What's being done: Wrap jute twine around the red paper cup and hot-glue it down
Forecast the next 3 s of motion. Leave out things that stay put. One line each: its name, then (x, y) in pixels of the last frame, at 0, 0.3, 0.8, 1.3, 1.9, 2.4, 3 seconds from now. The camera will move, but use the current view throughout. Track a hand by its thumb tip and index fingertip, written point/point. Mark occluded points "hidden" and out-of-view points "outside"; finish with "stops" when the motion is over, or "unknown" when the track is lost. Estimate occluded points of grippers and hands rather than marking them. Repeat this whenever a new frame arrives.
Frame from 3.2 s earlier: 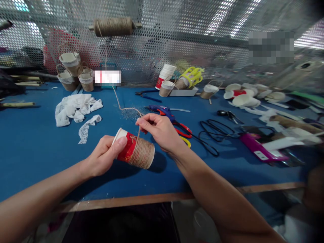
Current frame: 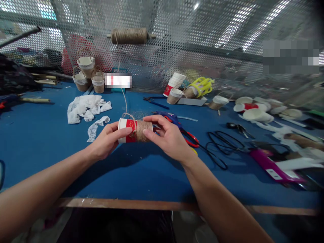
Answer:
red paper cup partly wrapped in twine: (135, 131) (135, 132) (137, 133) (136, 134) (138, 144) (136, 143) (134, 140)
strand of jute twine: (126, 107) (121, 109) (125, 110) (125, 110) (126, 112) (118, 110) (118, 107)
left hand: (133, 129)/(137, 128) (134, 133)/(135, 129) (137, 138)/(139, 131) (135, 136)/(137, 132) (140, 142)/(135, 148) (137, 139)/(135, 145) (137, 138)/(134, 144)
right hand: (143, 130)/(143, 120) (142, 134)/(142, 121) (141, 139)/(141, 125) (142, 135)/(142, 123) (144, 128)/(132, 132) (157, 116)/(155, 117) (168, 110)/(164, 112)

